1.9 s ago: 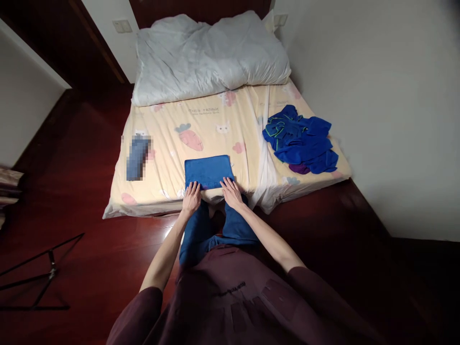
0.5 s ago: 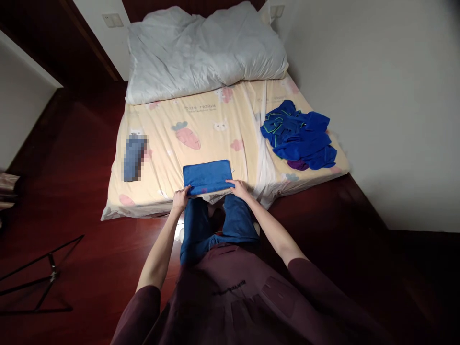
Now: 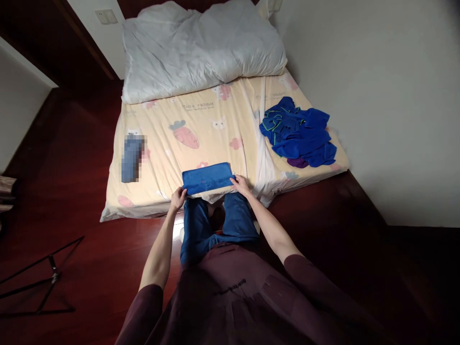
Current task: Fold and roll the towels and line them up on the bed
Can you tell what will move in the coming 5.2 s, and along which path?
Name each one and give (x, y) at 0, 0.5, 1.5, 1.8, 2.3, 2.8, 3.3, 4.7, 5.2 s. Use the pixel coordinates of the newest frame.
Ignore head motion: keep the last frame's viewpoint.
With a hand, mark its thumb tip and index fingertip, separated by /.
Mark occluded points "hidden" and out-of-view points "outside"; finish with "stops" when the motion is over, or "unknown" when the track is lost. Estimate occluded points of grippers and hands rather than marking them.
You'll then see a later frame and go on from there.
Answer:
left hand: (187, 189)/(186, 192) (187, 190)/(186, 192) (193, 195)/(196, 182) (191, 192)/(196, 181) (189, 196)/(194, 186) (186, 189)/(185, 186) (186, 188)/(185, 185) (198, 190)/(197, 192) (190, 181)/(189, 184)
right hand: (229, 178)/(232, 180) (229, 177)/(233, 180) (226, 186)/(220, 177) (228, 183)/(220, 177) (230, 184)/(224, 179) (228, 175)/(230, 177) (227, 174)/(227, 172) (228, 175)/(222, 172) (226, 175)/(222, 171)

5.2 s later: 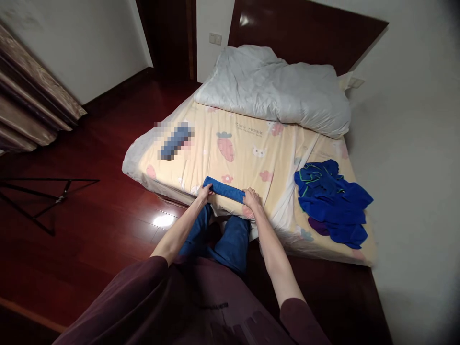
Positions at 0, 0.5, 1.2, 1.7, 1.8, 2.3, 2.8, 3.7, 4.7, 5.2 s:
teal-blue towel: (225, 191) (226, 177) (180, 143) (180, 149) (180, 150) (180, 152) (180, 150) (180, 141) stops
left hand: (212, 183)/(209, 185) (214, 169)/(212, 167) (167, 126)/(168, 121) (172, 134)/(174, 129) (172, 135)/(174, 130) (174, 139)/(177, 135) (176, 133)/(178, 131) (186, 162)/(193, 160) unknown
right hand: (245, 196)/(242, 191) (238, 194)/(235, 188) (179, 156)/(181, 151) (174, 156)/(177, 151) (174, 156)/(177, 152) (176, 160)/(179, 156) (171, 159)/(177, 158) (202, 217)/(207, 207) (295, 220)/(298, 214) (323, 212)/(321, 206)

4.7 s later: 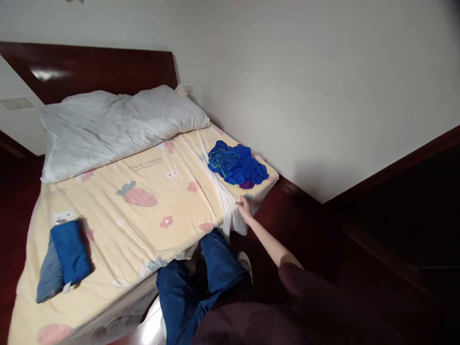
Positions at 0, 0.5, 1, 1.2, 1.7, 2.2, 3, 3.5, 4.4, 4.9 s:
long royal-blue towel: (243, 171) (245, 171) (227, 191) (209, 218) (205, 231) (192, 254) (184, 269) (188, 269) (162, 268) (161, 261)
right hand: (236, 203)/(234, 197) (242, 183)/(239, 180) (208, 223)/(204, 225) (185, 274)/(176, 273) (190, 287)/(182, 280) (204, 262)/(200, 258) (228, 239)/(226, 236) unknown

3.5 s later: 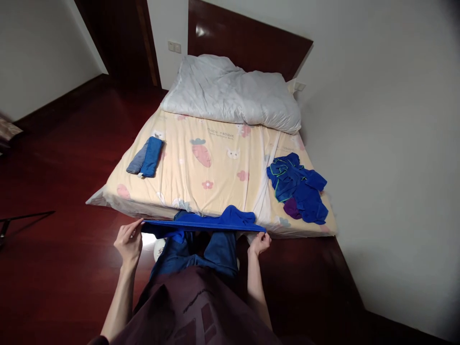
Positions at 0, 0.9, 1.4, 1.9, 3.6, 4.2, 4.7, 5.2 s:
long royal-blue towel: (207, 223) (195, 207) (198, 202) (202, 201) (215, 185) stops
left hand: (142, 223)/(142, 219) (112, 191)/(108, 186) (112, 186)/(113, 181) (118, 188)/(123, 180) (158, 191)/(160, 192) (156, 194)/(158, 195) (179, 193)/(177, 185) (189, 198)/(183, 187)

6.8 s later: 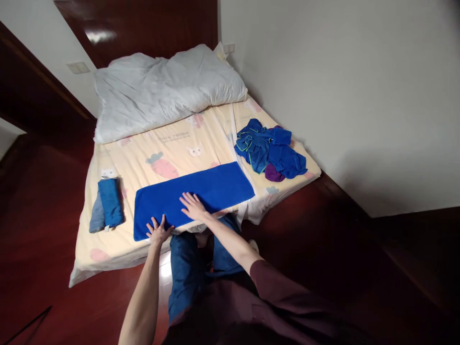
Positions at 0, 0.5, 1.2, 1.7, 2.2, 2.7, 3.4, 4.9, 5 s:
left hand: (174, 223)/(163, 215) (176, 223)/(163, 215) (179, 219)/(170, 211) (195, 188)/(190, 182) (156, 193)/(147, 189) (172, 202)/(168, 194) (170, 204)/(163, 196) stops
right hand: (183, 208)/(182, 197) (195, 196)/(195, 187) (224, 179)/(225, 172) (223, 182)/(219, 177) (224, 183)/(220, 178) (224, 183)/(221, 178) (208, 182)/(210, 173) (242, 167)/(240, 164) (242, 168)/(239, 164)

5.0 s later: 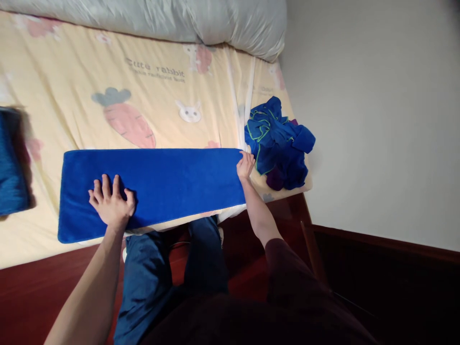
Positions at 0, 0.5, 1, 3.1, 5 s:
right hand: (243, 159)/(240, 152) (243, 159)/(244, 147) (233, 154)/(237, 145) (201, 252)/(195, 242) (201, 251)/(195, 240)

